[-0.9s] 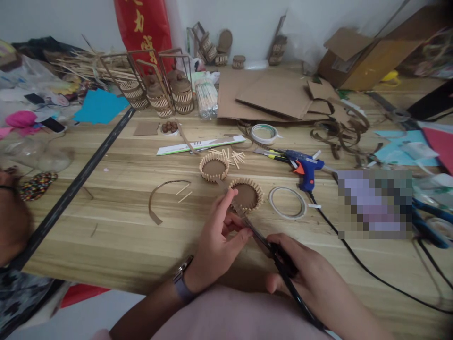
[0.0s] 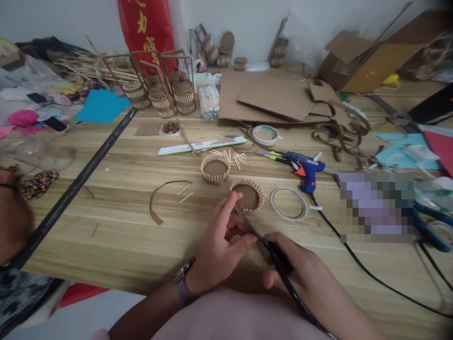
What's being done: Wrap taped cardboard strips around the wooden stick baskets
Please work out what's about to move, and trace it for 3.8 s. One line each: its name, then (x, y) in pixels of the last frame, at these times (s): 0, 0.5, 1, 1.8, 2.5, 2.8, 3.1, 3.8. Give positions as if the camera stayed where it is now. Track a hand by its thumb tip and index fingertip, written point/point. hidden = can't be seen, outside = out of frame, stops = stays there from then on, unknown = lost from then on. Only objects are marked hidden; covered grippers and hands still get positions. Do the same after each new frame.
long brown cardboard strip: (251, 230) (250, 224) (244, 226) (241, 225) (241, 223) (243, 226) stops
left hand: (254, 235)/(237, 192) (248, 224)/(228, 191) (241, 215)/(234, 226) (245, 213)/(237, 223) (245, 214)/(240, 225) (247, 216)/(241, 226) (247, 216)/(242, 226) (250, 222)/(246, 229)
right hand: (256, 262)/(262, 255) (258, 263)/(263, 253) (255, 270)/(263, 257) (261, 267)/(266, 254) (264, 266)/(268, 252) (261, 265)/(266, 252) (264, 258)/(267, 256) (260, 260)/(266, 254)

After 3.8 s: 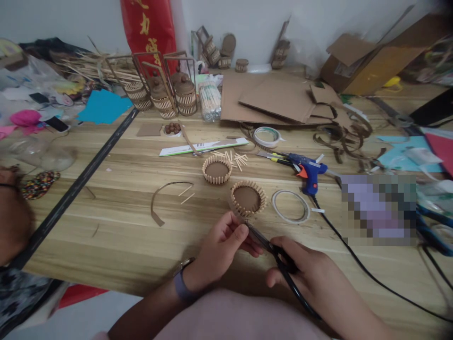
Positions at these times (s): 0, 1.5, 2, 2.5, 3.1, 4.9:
black scissors: (281, 261) (385, 260) stops
long brown cardboard strip: (248, 230) (252, 234) (252, 251) (256, 250) (262, 247) (271, 267)
left hand: (253, 224)/(248, 231) (251, 228)/(246, 232) (231, 232)/(224, 234) (213, 245)/(219, 247) (222, 249)/(227, 253) (249, 262)/(247, 265)
right hand: (263, 263)/(268, 257) (373, 253)/(376, 249) (272, 257)/(276, 276) (288, 252)/(298, 267) (291, 225)/(287, 218) unknown

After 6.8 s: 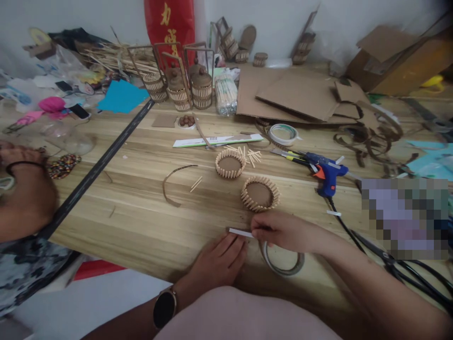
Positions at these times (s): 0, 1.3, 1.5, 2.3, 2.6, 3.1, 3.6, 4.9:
thin roll of double-sided tape: (282, 253) (278, 250) (279, 250) (280, 250) (278, 251) (293, 250) (302, 254) (301, 253)
left hand: (242, 265)/(245, 245) (233, 264)/(236, 248) (235, 264)/(237, 249) (235, 263)/(236, 250) (234, 262)/(234, 250) (238, 262)/(235, 250) (239, 264)/(237, 246) unknown
right hand: (254, 232)/(261, 241) (250, 229)/(254, 237) (250, 230)/(254, 237) (253, 228)/(256, 239) (254, 228)/(254, 238) (264, 229)/(274, 242) (271, 232)/(276, 238) (273, 231)/(275, 235)

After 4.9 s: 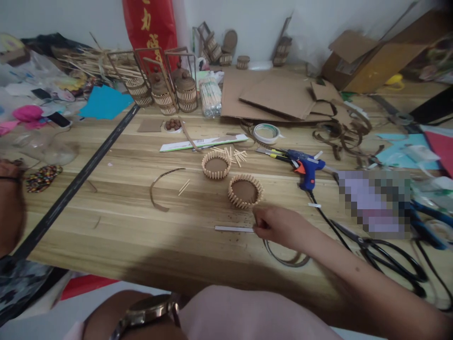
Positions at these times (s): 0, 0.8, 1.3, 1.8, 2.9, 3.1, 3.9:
long brown cardboard strip: (256, 230) (256, 230) (247, 230) (257, 230) (262, 231) (261, 231) (255, 232)
thin roll of double-sided tape: (287, 246) (279, 246) (278, 246) (294, 245) (308, 253) (300, 253) (300, 257)
right hand: (261, 227)/(263, 231) (253, 228)/(256, 231) (253, 227)/(256, 232) (270, 225)/(280, 239) (276, 229)/(281, 235) (271, 229)/(276, 235) (277, 231)/(276, 240)

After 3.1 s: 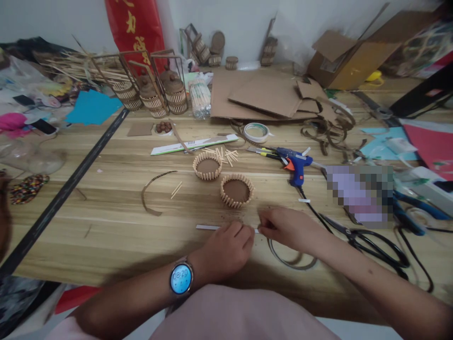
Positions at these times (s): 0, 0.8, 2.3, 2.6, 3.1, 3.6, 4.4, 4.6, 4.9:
long brown cardboard strip: (254, 230) (249, 231) (247, 231) (247, 231) (247, 231) (233, 227) (219, 229) (218, 227) (215, 227)
thin roll of double-sided tape: (292, 248) (291, 252) (334, 255) (335, 255) (334, 255) (315, 246) (306, 244) (303, 246) (297, 240)
left hand: (247, 242)/(250, 234) (250, 245)/(252, 241) (253, 242)/(263, 232) (254, 242)/(263, 231) (255, 242)/(263, 232) (259, 231)/(260, 231) (271, 237)/(271, 245) (268, 239)/(270, 246) (263, 233)/(261, 243)
right hand: (264, 227)/(269, 232) (270, 228)/(269, 237) (300, 229)/(304, 236) (301, 229)/(306, 235) (301, 230)/(306, 235) (299, 232)/(299, 239) (292, 237)/(286, 240) (289, 239)/(282, 243) (286, 236)/(276, 237)

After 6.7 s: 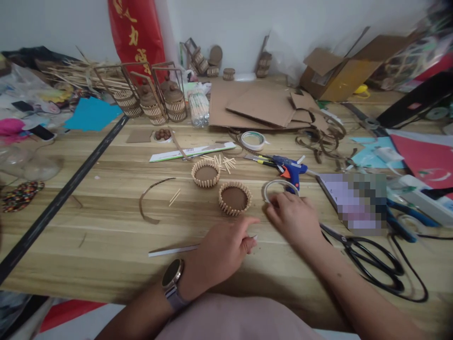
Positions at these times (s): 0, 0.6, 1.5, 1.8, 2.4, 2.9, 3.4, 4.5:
long brown cardboard strip: (198, 246) (197, 246) (274, 231) (286, 232) (291, 239) (242, 231) (243, 232) (284, 259)
thin roll of double-sided tape: (280, 194) (265, 196) stops
left hand: (249, 240)/(257, 224) (247, 239)/(253, 210) (216, 231)/(212, 246) (219, 227)/(217, 239) (232, 236)/(234, 244) (241, 233)/(239, 234) (242, 236)/(238, 237) (236, 235)/(234, 241)
right hand: (272, 202)/(273, 205) (265, 222)/(262, 209) unknown

